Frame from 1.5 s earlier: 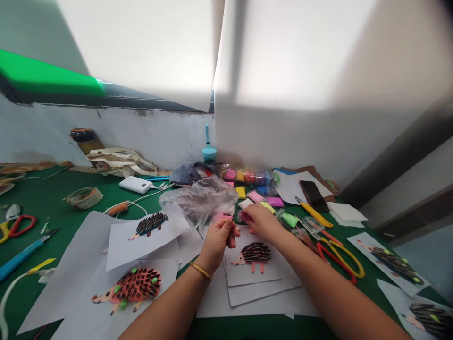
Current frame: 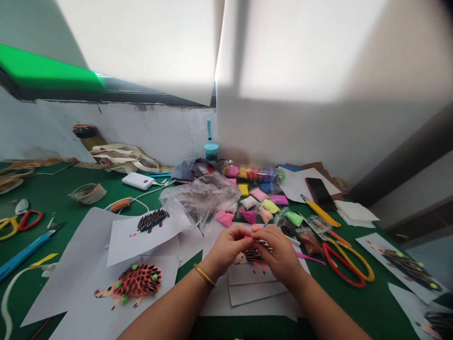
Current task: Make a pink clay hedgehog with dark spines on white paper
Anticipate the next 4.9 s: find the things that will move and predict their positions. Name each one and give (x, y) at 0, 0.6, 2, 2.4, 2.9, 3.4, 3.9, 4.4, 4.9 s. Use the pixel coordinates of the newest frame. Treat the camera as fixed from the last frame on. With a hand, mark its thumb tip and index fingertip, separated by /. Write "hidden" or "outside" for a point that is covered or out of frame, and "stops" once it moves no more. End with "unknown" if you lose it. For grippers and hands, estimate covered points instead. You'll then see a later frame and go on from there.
lump of magenta clay: (248, 238) (250, 237) hidden (237, 228) (244, 230) (240, 227) (247, 234) (240, 228) (242, 229)
tiny magenta clay ball: hidden hidden (254, 234) hidden hidden hidden hidden (236, 252) hidden
left hand: (256, 240)/(255, 238) (256, 241)/(254, 234) (244, 223)/(243, 224) (219, 212)/(242, 214) (222, 211)/(248, 214) (218, 210)/(243, 212) (224, 212)/(248, 214) (218, 210)/(242, 211) (220, 212)/(245, 213)
right hand: (255, 243)/(250, 239) (255, 242)/(252, 236) (258, 237)/(253, 234) (236, 276)/(229, 244) (241, 313)/(235, 244) (237, 311)/(234, 245) (243, 328)/(235, 253) (251, 320)/(239, 250) (241, 320)/(236, 249)

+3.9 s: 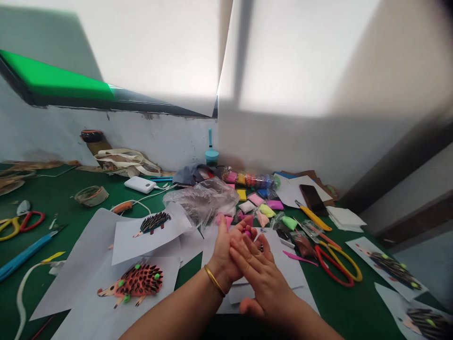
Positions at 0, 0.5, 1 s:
right hand: (242, 317)/(235, 250) (250, 309)/(239, 249) (241, 311)/(236, 248)

